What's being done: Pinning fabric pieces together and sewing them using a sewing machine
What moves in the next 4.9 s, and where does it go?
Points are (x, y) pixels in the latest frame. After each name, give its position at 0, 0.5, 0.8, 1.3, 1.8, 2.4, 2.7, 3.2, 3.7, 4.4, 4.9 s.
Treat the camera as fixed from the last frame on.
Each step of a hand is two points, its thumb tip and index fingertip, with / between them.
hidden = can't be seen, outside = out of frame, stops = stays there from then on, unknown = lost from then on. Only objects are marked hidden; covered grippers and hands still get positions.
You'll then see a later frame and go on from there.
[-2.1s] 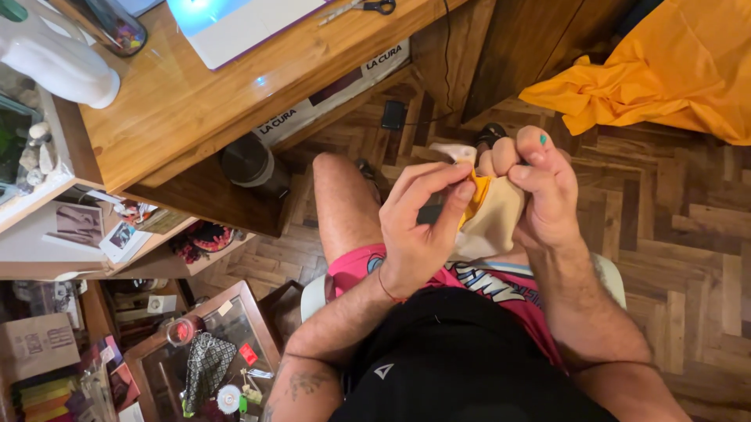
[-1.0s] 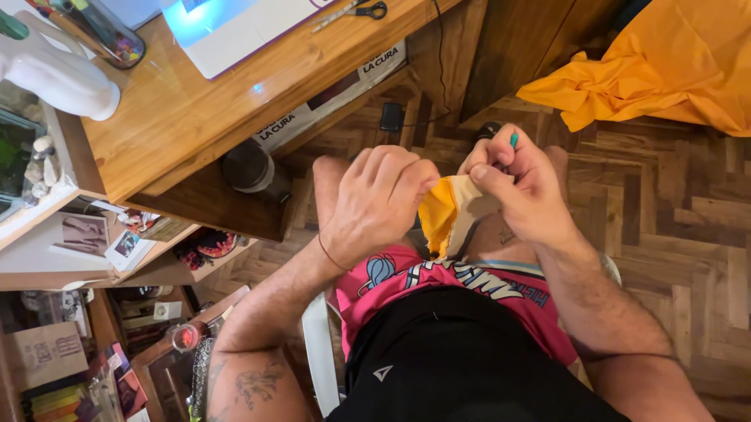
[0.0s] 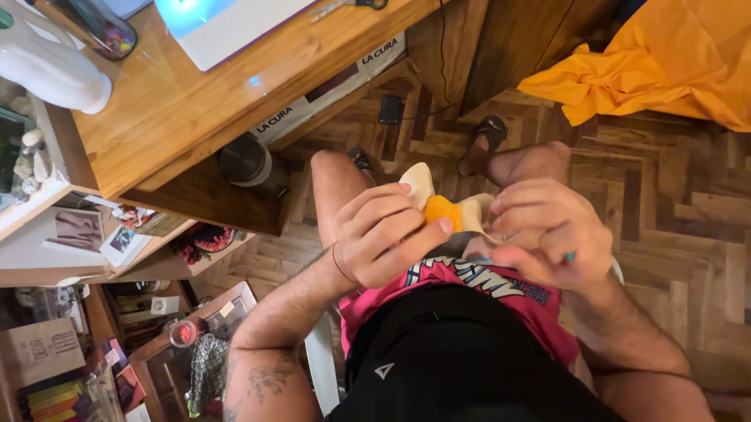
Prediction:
beige fabric piece with orange stripe: (446, 213) (457, 225) (450, 217) (467, 252) (491, 305) (483, 306) (407, 237) (282, 24) outside (209, 32) (215, 54)
small teal seam ripper: (569, 257) (548, 213) (514, 228) (620, 123) (605, 188) (583, 278) (496, 48) outside outside stops
left hand: (444, 217)/(450, 226) (459, 223)/(460, 221) (458, 213)/(454, 213) (452, 247)/(451, 257) (471, 314)/(478, 313) (479, 314)/(488, 310) (370, 199)/(373, 199) (267, 18)/(274, 27) outside (196, 43)/outside (183, 25)/(175, 18)
right hand: (489, 258)/(553, 266) (496, 226)/(538, 226) (490, 247)/(509, 229) (558, 110)/(614, 165) (648, 263)/(587, 266) (588, 308)/(533, 293) (547, 63)/(532, 47) outside outside (189, 19)/outside (203, 2)/(209, 9)

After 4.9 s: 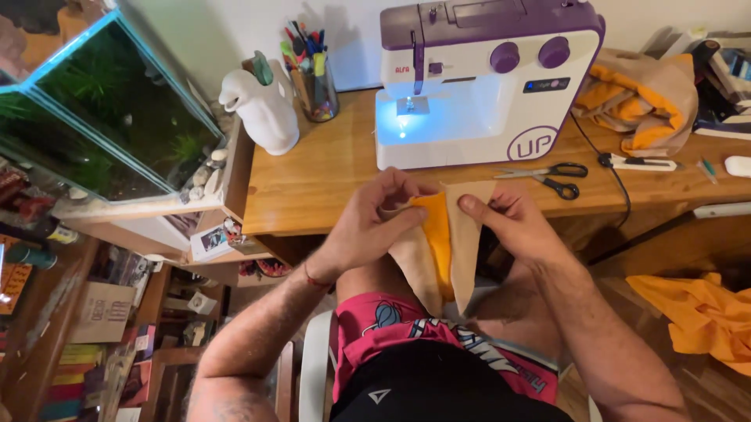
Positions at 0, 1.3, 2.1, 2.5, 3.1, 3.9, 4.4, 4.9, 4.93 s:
beige fabric piece with orange stripe: (439, 240) (443, 199) (405, 189) (401, 155) (403, 148) stops
left hand: (430, 213)/(424, 199) (440, 153)/(437, 156) (403, 135)/(392, 136) (401, 114)/(388, 113) (408, 105)/(370, 100) (386, 129)/(399, 109) (389, 133)/(407, 110) stops
right hand: (452, 195)/(452, 199) (476, 150)/(463, 172) (400, 164)/(414, 159) (410, 138)/(439, 127) (389, 155)/(400, 122) (382, 161)/(396, 119) stops

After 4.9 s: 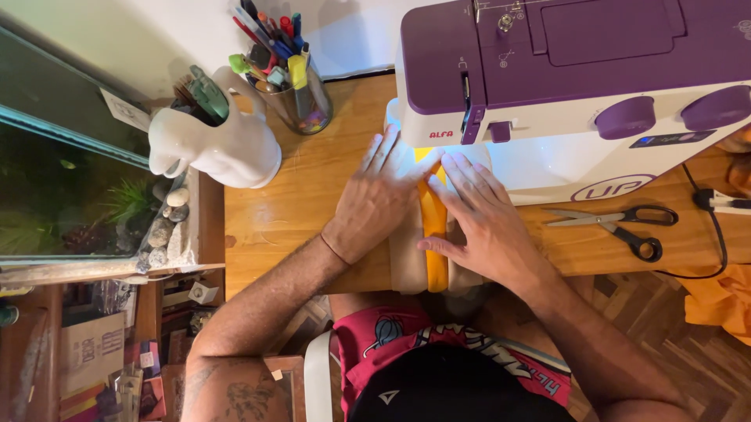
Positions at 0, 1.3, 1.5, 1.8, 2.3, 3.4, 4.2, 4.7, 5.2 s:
beige fabric piece with orange stripe: (432, 211) (428, 212) (430, 213) (431, 219) (429, 231) (431, 224) (435, 227) (437, 218) (437, 216)
left hand: (414, 183)/(438, 159) (410, 183)/(441, 158) (414, 183)/(445, 156) (416, 179)/(440, 156) (414, 178)/(439, 156) (414, 179)/(439, 158) (414, 195)/(441, 176) stops
right hand: (413, 246)/(427, 181) (478, 111)/(474, 84) (475, 124)/(474, 100) (466, 236)/(490, 210) (419, 228)/(437, 226) (429, 194)/(442, 200) (438, 197)/(445, 200) stops

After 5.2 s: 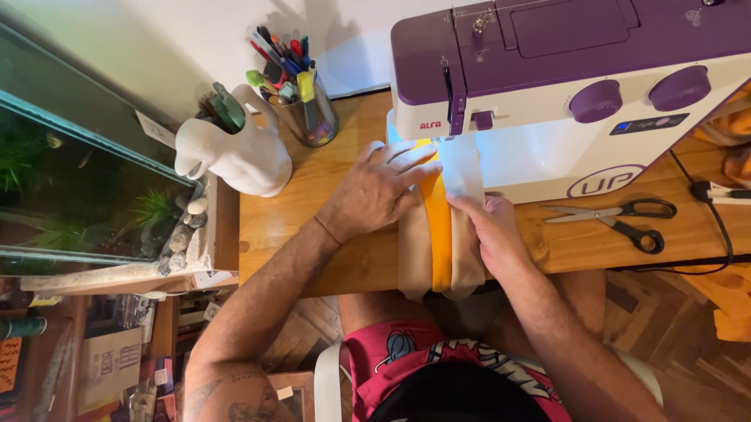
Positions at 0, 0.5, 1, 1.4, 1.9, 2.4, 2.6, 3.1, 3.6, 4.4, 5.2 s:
left hand: (413, 186)/(440, 166) (415, 188)/(441, 165) (416, 184)/(441, 160) (416, 187)/(442, 164) (414, 188)/(439, 162) (408, 186)/(422, 153) (410, 184)/(421, 152) (407, 181)/(416, 154) (404, 180)/(410, 155) (402, 174)/(407, 147) (402, 172)/(406, 140)
right hand: (442, 192)/(446, 200) (489, 179)/(507, 171) (501, 166)/(485, 119) (469, 180)/(512, 129) (421, 231)/(435, 184) (415, 234)/(429, 181) (414, 238)/(429, 182) (411, 241)/(426, 178) (411, 241)/(425, 176) (409, 239)/(422, 172) (407, 235)/(422, 169)

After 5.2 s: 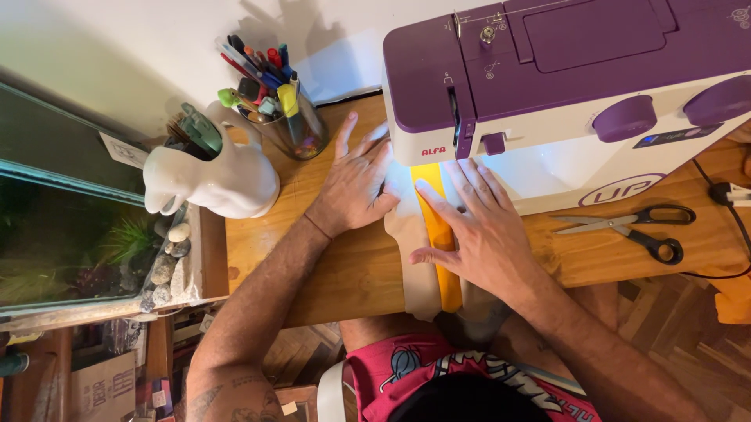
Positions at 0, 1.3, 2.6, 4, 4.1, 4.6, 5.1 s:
beige fabric piece with orange stripe: (435, 220) (440, 224) (433, 228) (440, 239) (439, 239) (453, 242) (441, 241)
left hand: (396, 191)/(398, 155) (436, 184)/(412, 154) (422, 240)/(413, 231) (422, 169)/(399, 165) (413, 166)/(397, 161) (452, 181)/(398, 155) (443, 185)/(388, 150)
right hand: (404, 263)/(418, 188) (421, 252)/(442, 185) (441, 233)/(446, 234) (456, 230)/(462, 243) (454, 234)/(462, 250) (476, 217)/(475, 226) (475, 240)/(491, 272)

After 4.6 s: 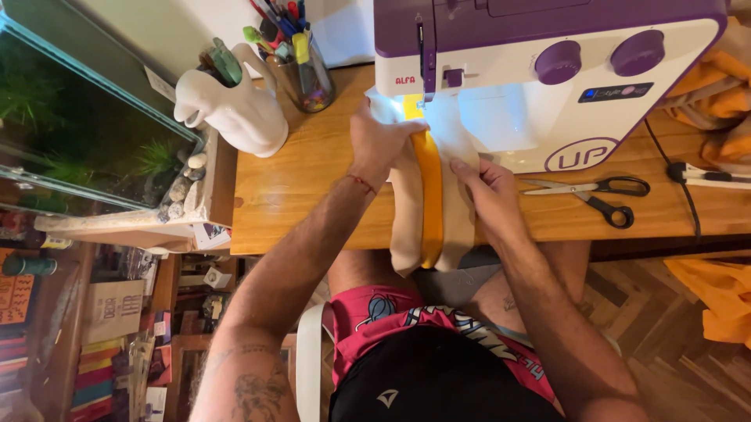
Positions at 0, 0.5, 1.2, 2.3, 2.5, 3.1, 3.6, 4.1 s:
beige fabric piece with orange stripe: (429, 182) (419, 179) (413, 170) (411, 160) stops
left hand: (433, 125)/(391, 101) (426, 129)/(383, 95) (418, 136)/(370, 82) (416, 138)/(403, 91) (416, 138)/(402, 89) (415, 132)/(404, 84) (414, 128)/(407, 71) (413, 125)/(413, 74)
right hand: (451, 160)/(450, 170) (447, 179)/(458, 208) (399, 163)/(418, 117) (399, 184)/(410, 124) (400, 184)/(411, 124) (403, 177)/(412, 117) (405, 174)/(413, 112) (402, 176)/(412, 118)

